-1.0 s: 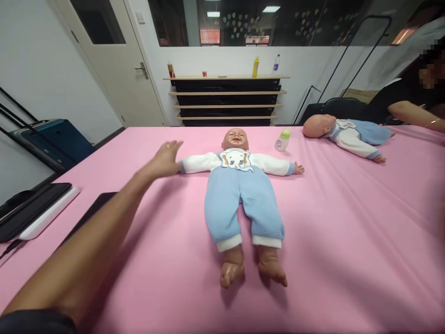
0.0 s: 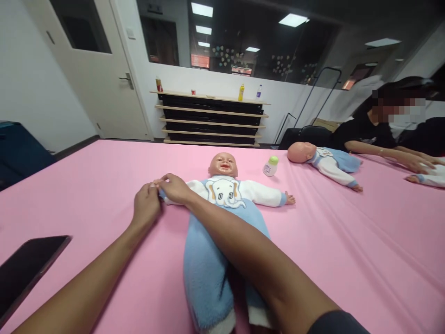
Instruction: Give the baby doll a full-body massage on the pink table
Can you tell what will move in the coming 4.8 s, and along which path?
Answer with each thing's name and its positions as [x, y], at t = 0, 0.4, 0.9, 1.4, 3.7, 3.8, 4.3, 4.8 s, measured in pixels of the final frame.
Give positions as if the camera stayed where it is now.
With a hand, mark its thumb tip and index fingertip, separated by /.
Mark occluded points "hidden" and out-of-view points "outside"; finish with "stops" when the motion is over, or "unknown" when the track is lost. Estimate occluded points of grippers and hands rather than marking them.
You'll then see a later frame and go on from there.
right hand: [156, 183]/[159, 183] [157, 185]/[155, 186] [160, 181]/[159, 187] [159, 180]/[160, 188] outside/[290, 304] outside/[269, 333] outside/[257, 325] outside

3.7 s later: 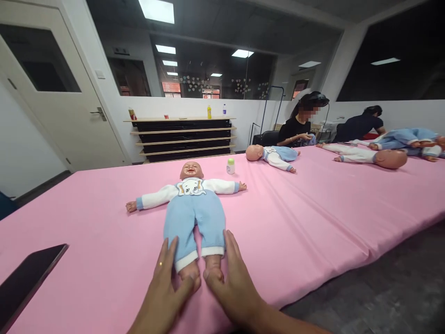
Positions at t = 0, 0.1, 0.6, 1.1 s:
left hand: [191, 269]/[176, 235] [202, 293]/[196, 251] [191, 276]/[206, 250] [185, 279]/[201, 257]
right hand: [211, 274]/[220, 230] [205, 294]/[209, 248] [219, 275]/[205, 248] [222, 281]/[212, 251]

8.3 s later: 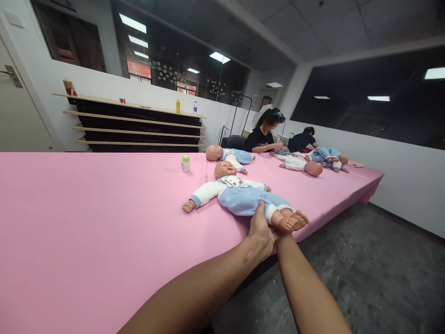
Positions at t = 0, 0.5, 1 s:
baby doll in blue and white elephant romper: [241, 196] [241, 203] [245, 205]
left hand: [262, 201]/[277, 208] [263, 238]/[280, 239] [253, 265]/[272, 269]

